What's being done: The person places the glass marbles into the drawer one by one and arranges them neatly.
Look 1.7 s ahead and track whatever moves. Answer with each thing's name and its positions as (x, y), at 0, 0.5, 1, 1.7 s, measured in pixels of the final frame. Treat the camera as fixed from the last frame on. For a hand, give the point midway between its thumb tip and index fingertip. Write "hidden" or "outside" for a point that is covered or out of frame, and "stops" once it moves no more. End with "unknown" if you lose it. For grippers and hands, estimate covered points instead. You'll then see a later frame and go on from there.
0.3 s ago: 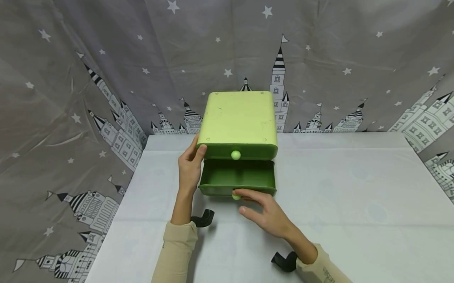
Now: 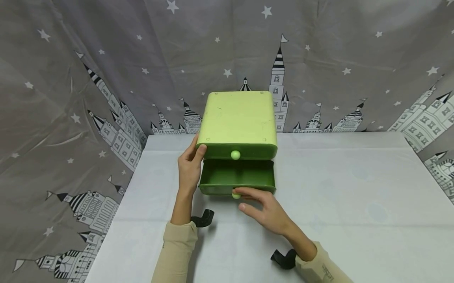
green plastic drawer with round knob: (237, 179) (238, 175) (238, 170) (238, 165)
right hand: (228, 197) (229, 188) (229, 181) (229, 171)

